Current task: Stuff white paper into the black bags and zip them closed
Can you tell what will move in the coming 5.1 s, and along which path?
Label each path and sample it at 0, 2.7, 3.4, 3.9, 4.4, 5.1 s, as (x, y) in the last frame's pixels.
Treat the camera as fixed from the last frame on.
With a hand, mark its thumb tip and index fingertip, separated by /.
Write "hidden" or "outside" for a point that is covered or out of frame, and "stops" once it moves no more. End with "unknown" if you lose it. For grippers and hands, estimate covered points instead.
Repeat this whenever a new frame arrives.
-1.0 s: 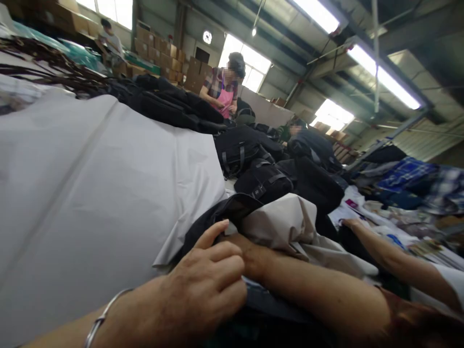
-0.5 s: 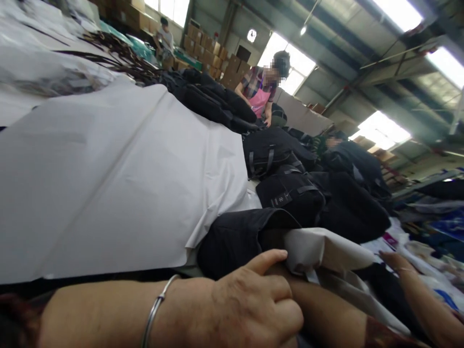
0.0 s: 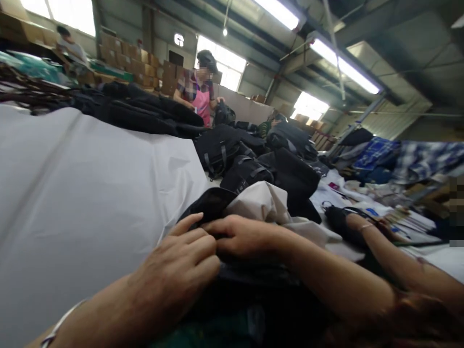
black zippered bag: (232, 261) (261, 236) (275, 245) (275, 252) (275, 260) (286, 263)
left hand: (216, 265)/(211, 279) (281, 255)/(283, 256) (300, 223)/(282, 201) unknown

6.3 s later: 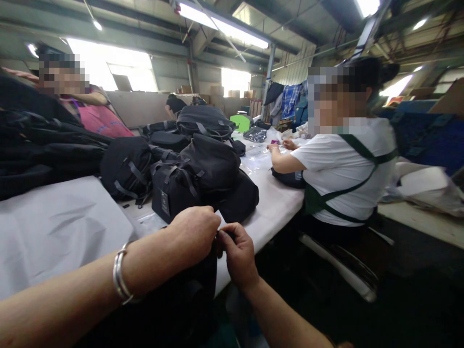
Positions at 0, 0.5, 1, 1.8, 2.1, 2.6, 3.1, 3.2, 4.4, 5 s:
black zippered bag: (167, 300) (165, 300) (141, 298) outside outside outside outside outside outside outside
left hand: (209, 232)/(209, 238) (202, 236)/(199, 243) outside outside outside outside outside outside outside outside
right hand: (219, 231)/(220, 233) (219, 220)/(223, 217) (221, 218)/(226, 215) (40, 328)/(58, 324) outside/(37, 325) (8, 340)/(22, 332) outside outside outside outside

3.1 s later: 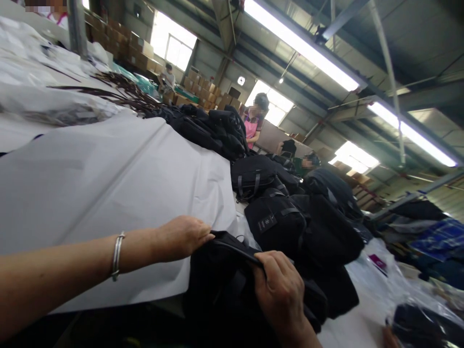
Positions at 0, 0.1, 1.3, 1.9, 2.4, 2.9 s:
black zippered bag: (236, 295) (236, 294) (236, 316) (232, 305) (232, 307) (238, 308)
left hand: (214, 234)/(200, 242) (214, 233)/(196, 242) (222, 239)/(202, 248) (220, 235)/(201, 244) (216, 246)/(221, 246) (215, 242)/(214, 247)
right hand: (257, 258)/(256, 260) (256, 258)/(255, 260) (229, 247)/(228, 255) (231, 239)/(228, 243) (231, 244)/(227, 246) (229, 245)/(225, 246)

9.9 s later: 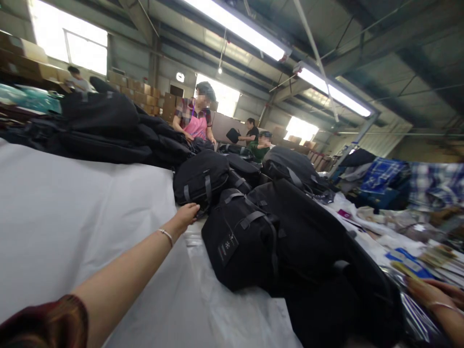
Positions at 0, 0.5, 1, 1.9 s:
black zippered bag with hang tag: (202, 181) (202, 184) outside hidden
left hand: (204, 207)/(203, 207) (208, 154)/(209, 158) (165, 81)/(159, 110) unknown

